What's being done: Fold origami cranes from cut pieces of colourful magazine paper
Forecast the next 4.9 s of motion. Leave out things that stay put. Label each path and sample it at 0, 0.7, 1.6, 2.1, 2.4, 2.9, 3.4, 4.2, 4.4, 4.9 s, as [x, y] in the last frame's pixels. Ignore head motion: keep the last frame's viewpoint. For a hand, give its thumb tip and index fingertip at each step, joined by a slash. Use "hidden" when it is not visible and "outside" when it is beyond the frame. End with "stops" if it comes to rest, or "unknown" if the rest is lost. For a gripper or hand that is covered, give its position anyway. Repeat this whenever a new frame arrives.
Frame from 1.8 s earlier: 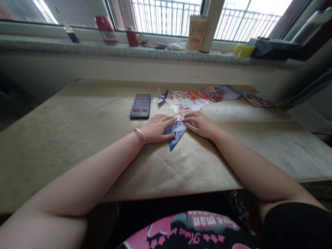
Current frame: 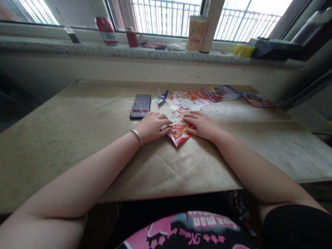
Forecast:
square of colourful magazine paper: [178, 129] [177, 128] [175, 126] [176, 123] [177, 123] [178, 119] [177, 122] [178, 120] [177, 124] [176, 119]
left hand: [171, 129]/[171, 126] [175, 140]/[168, 129] [154, 128]/[156, 128] [154, 126]/[157, 125] [158, 126]/[156, 129] [164, 125]/[157, 128] [161, 125]/[161, 124] [165, 128]/[169, 129] [164, 130]/[169, 130] [174, 139]/[177, 135]
right hand: [185, 131]/[181, 120] [182, 139]/[183, 128] [197, 129]/[189, 127] [197, 126]/[192, 126] [195, 127]/[192, 129] [191, 124]/[195, 129] [193, 126]/[195, 126] [190, 134]/[185, 132] [191, 136]/[188, 134] [188, 134]/[184, 134]

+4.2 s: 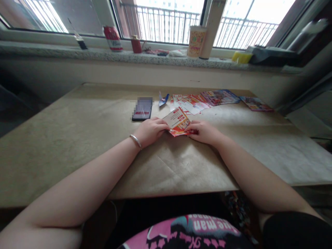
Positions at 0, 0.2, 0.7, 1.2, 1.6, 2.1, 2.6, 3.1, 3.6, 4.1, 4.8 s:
left hand: [166, 129]/[169, 131] [164, 132]/[169, 132] [174, 140]/[177, 136] [171, 134]/[172, 138] [169, 131]/[167, 132] [165, 128]/[163, 129] [164, 127]/[161, 129] [164, 126]/[161, 128] [165, 127]/[164, 130] [167, 133]/[165, 131] [170, 133]/[172, 128]
right hand: [190, 135]/[185, 134] [190, 138]/[187, 136] [187, 136]/[184, 135] [188, 136]/[185, 136] [186, 135]/[183, 136] [184, 132]/[182, 132] [182, 133]/[179, 133] [183, 132]/[179, 132] [182, 132]/[179, 132] [182, 132]/[179, 132] [185, 130]/[181, 130]

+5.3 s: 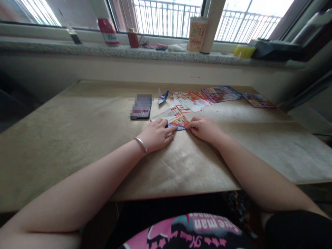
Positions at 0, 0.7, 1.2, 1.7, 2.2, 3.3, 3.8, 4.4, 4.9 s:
left hand: [173, 137]/[176, 128] [174, 136]/[177, 128] [174, 137]/[177, 128] [174, 137]/[177, 128] [173, 139]/[178, 129] [164, 135]/[171, 134] [159, 134]/[163, 135] [164, 134]/[165, 128] [170, 129]/[168, 131]
right hand: [191, 128]/[185, 129] [195, 128]/[189, 130] [200, 128]/[195, 130] [190, 129]/[182, 130] [185, 132]/[179, 132] [184, 131]/[178, 132] [184, 131]/[178, 131] [184, 131]/[179, 132] [181, 129]/[180, 130]

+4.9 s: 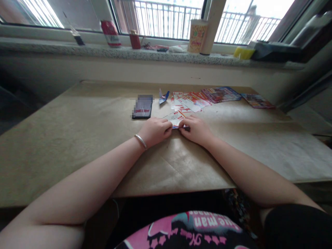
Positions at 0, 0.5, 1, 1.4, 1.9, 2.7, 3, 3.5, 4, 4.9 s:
square of colourful magazine paper: [175, 120] [176, 120] [179, 120] [177, 120] [178, 121] [180, 122] [182, 120] [180, 123] [181, 126] [178, 126]
left hand: [170, 128]/[168, 130] [176, 130]/[171, 131] [172, 126]/[168, 127] [169, 124]/[166, 126] [174, 126]/[171, 128] [171, 128]/[169, 130] [167, 126]/[166, 126] [171, 134]/[176, 131] [171, 133]/[173, 131] [174, 139]/[177, 128]
right hand: [182, 129]/[180, 130] [181, 131]/[180, 132] [193, 127]/[191, 127] [201, 124]/[199, 124] [183, 129]/[183, 130] [192, 131]/[193, 133] [193, 130]/[194, 131] [190, 125]/[187, 126] [190, 124]/[186, 121] [187, 131]/[182, 129]

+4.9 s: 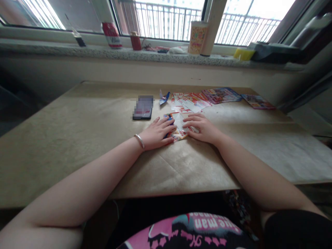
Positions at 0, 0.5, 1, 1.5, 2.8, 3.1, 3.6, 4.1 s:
square of colourful magazine paper: [178, 127] [176, 122] [179, 123] [184, 125] [187, 125] stops
left hand: [174, 140]/[177, 129] [171, 135]/[171, 131] [172, 133]/[173, 133] [171, 135]/[176, 133] [174, 131]/[171, 133] [174, 131]/[171, 132] [173, 131]/[174, 130] [174, 134]/[180, 133]
right hand: [187, 132]/[183, 130] [187, 132]/[183, 128] [189, 132]/[187, 134] [192, 128]/[192, 130] [187, 138]/[183, 131] [189, 134]/[187, 134] [186, 128]/[190, 130] [189, 128]/[193, 130]

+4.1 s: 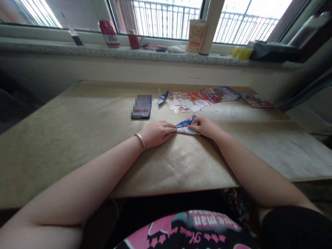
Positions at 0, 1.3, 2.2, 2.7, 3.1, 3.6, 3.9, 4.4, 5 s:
square of colourful magazine paper: [187, 126] [186, 125] [184, 126] [184, 126] [183, 127] [183, 127] [182, 127] [182, 127] [180, 126]
left hand: [173, 133]/[178, 132] [175, 137]/[179, 133] [175, 135]/[179, 133] [175, 134]/[177, 134] [174, 134]/[177, 134] [175, 133]/[176, 133] [173, 133]/[175, 134] [170, 133]/[172, 135] [171, 135]/[176, 134]
right hand: [187, 127]/[191, 129] [186, 126]/[188, 127] [184, 126]/[187, 126] [181, 127]/[185, 128] [181, 127]/[185, 128] [182, 126]/[185, 128] [181, 127]/[185, 128] [181, 127]/[185, 127] [180, 131]/[179, 131]

